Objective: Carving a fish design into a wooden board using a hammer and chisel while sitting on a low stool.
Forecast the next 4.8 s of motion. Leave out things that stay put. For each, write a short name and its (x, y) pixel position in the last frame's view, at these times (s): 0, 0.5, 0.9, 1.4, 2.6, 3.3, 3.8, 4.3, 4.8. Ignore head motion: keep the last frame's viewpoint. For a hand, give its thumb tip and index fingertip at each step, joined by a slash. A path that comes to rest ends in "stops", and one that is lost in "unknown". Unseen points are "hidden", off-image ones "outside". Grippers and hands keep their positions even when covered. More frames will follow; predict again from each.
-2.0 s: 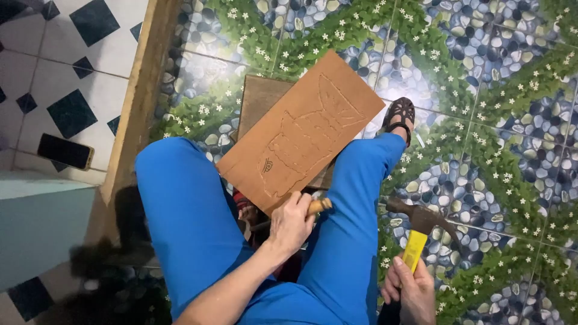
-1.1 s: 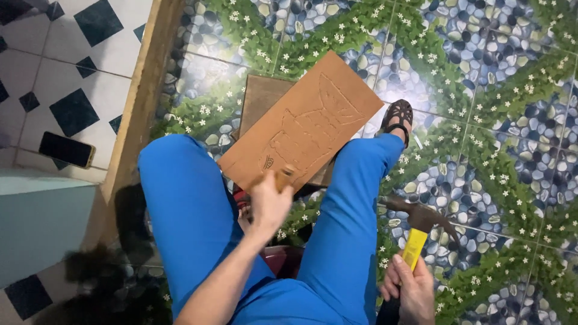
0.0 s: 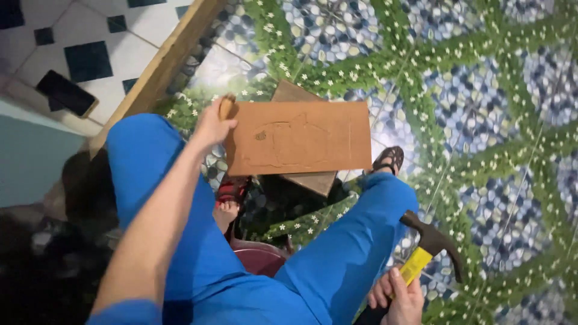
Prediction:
chisel with wooden handle: (224, 112) (238, 83) (300, 220) (281, 185) (325, 197) (317, 176) (319, 172) (321, 169) (317, 166)
claw hammer with yellow and black handle: (412, 269) (390, 244) (386, 241) (376, 235) (377, 226) (367, 221) (383, 227) (387, 230) (376, 229)
left hand: (235, 122)/(227, 96) (246, 87)/(250, 76) (307, 213)/(306, 189) (278, 197)/(285, 161) (335, 207)/(332, 201) (330, 183)/(329, 177) (321, 180)/(329, 175) (325, 172)/(331, 175) (333, 163)/(331, 169)
right hand: (395, 268)/(391, 275) (376, 247)/(374, 248) (374, 242)/(370, 243) (367, 233)/(365, 234) (365, 231)/(360, 232) (356, 226)/(351, 228) (369, 231)/(366, 237) (372, 237)/(368, 237) (361, 237)/(358, 236)

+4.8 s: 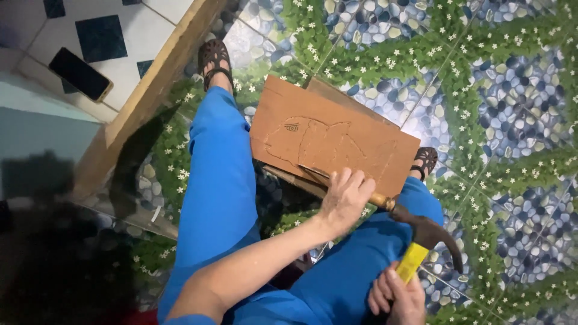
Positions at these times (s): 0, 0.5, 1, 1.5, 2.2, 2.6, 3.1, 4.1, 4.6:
chisel with wooden handle: (348, 186) (354, 192) (353, 190) (350, 190) (354, 198) (353, 197) (355, 195) (363, 204) (359, 200)
claw hammer with yellow and black handle: (408, 265) (429, 277) (427, 273) (422, 274) (421, 295) (417, 283) (425, 287) (433, 302) (419, 286)
left hand: (366, 185)/(364, 193) (368, 188)/(367, 200) (355, 193)/(365, 201) (351, 194)/(360, 201) (364, 201)/(366, 207) (364, 198)/(369, 207) (363, 198)/(369, 204) (369, 207)/(380, 213) (374, 204)/(375, 209)
right hand: (391, 271)/(387, 270) (411, 274)/(407, 280) (405, 273)/(405, 276) (401, 273)/(398, 275) (402, 292)/(399, 292) (397, 282)/(397, 282) (405, 284)/(402, 285) (412, 297)/(410, 299) (399, 285)/(398, 282)

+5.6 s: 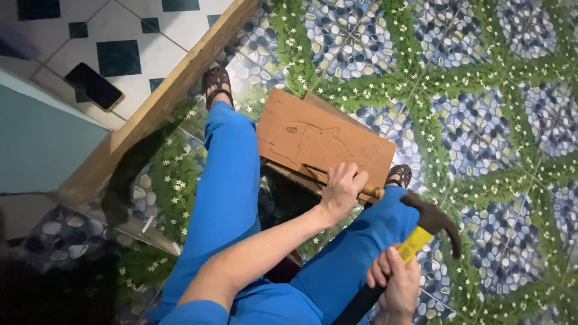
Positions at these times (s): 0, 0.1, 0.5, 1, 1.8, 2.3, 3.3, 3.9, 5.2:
chisel with wooden handle: (344, 180) (340, 179) (357, 193) (354, 193) (349, 190) (355, 196) (348, 184) (362, 202) (323, 216)
claw hammer with yellow and black handle: (408, 250) (393, 244) (416, 266) (419, 274) (403, 265) (414, 279) (412, 256) (420, 273) (394, 263)
left hand: (353, 177)/(356, 185) (358, 174)/(353, 179) (366, 200)/(370, 199) (357, 199)/(369, 200) (358, 197)/(363, 199) (356, 201)/(369, 203) (361, 183)/(362, 190) (393, 229)/(374, 219) (333, 223)/(341, 209)
right hand: (391, 247)/(390, 252) (377, 247)/(376, 246) (399, 263)/(396, 269) (402, 271)/(398, 272) (385, 267)/(385, 269) (397, 277)/(396, 283) (394, 254)/(394, 258) (403, 268)/(400, 270) (383, 260)/(383, 265)

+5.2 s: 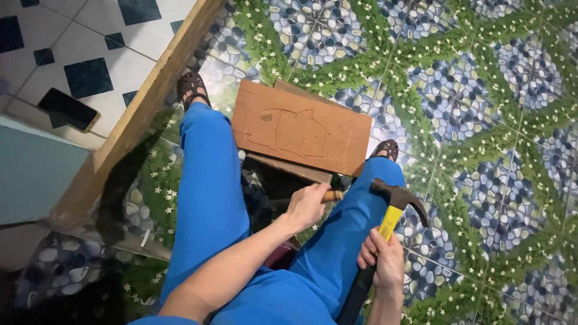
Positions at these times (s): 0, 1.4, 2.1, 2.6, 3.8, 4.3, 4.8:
wooden board with fish carving: (301, 129) (302, 128) (298, 133) (298, 136) (317, 169) (328, 173) (328, 173)
chisel with wooden handle: (312, 198) (227, 98) (219, 108) hidden (177, 83) (224, 160) (355, 175)
claw hammer with yellow and black handle: (385, 230) (371, 213) (373, 156) (374, 156) (391, 184) (400, 228) (432, 253)
left hand: (323, 203)/(328, 189) (245, 94)/(235, 87) (239, 91)/(220, 104) (264, 110)/(254, 119) (204, 70)/(198, 77) (233, 146)/(240, 139) (382, 180)/(374, 179)
right hand: (374, 229)/(375, 234) (360, 210)/(362, 214) (362, 150)/(366, 148) (360, 148)/(368, 148) (378, 177)/(384, 177) (383, 223)/(390, 222) (416, 246)/(419, 245)

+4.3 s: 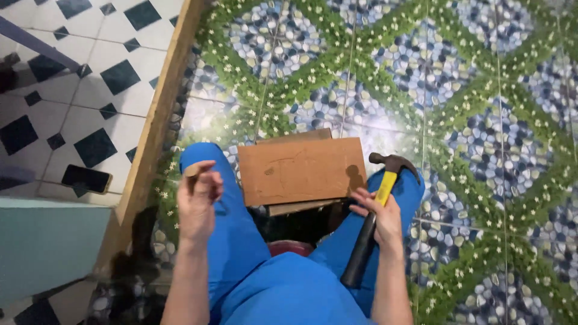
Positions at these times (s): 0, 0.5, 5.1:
chisel with wooden handle: (202, 182) (318, 164) (344, 201)
claw hammer with yellow and black handle: (380, 199) (406, 212) hidden
left hand: (205, 170)/(212, 163) (341, 162)/(335, 163) (353, 207)/(352, 204)
right hand: (364, 198)/(371, 195) (391, 210)/(394, 208) unknown

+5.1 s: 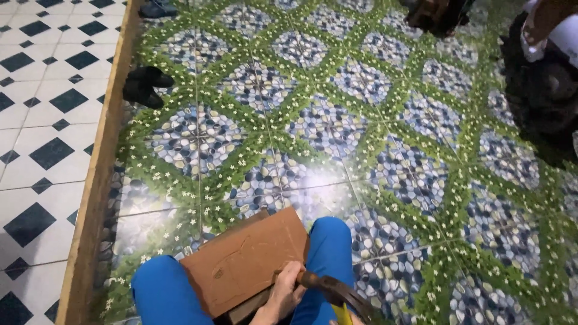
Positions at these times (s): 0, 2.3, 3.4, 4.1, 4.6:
chisel with wooden handle: (296, 276) (296, 273) (304, 266) stops
claw hammer with yellow and black handle: hidden (350, 317) (357, 315) (363, 308) (361, 315)
left hand: (306, 280)/(304, 277) (309, 280)/(309, 273) (316, 271)/(314, 270) stops

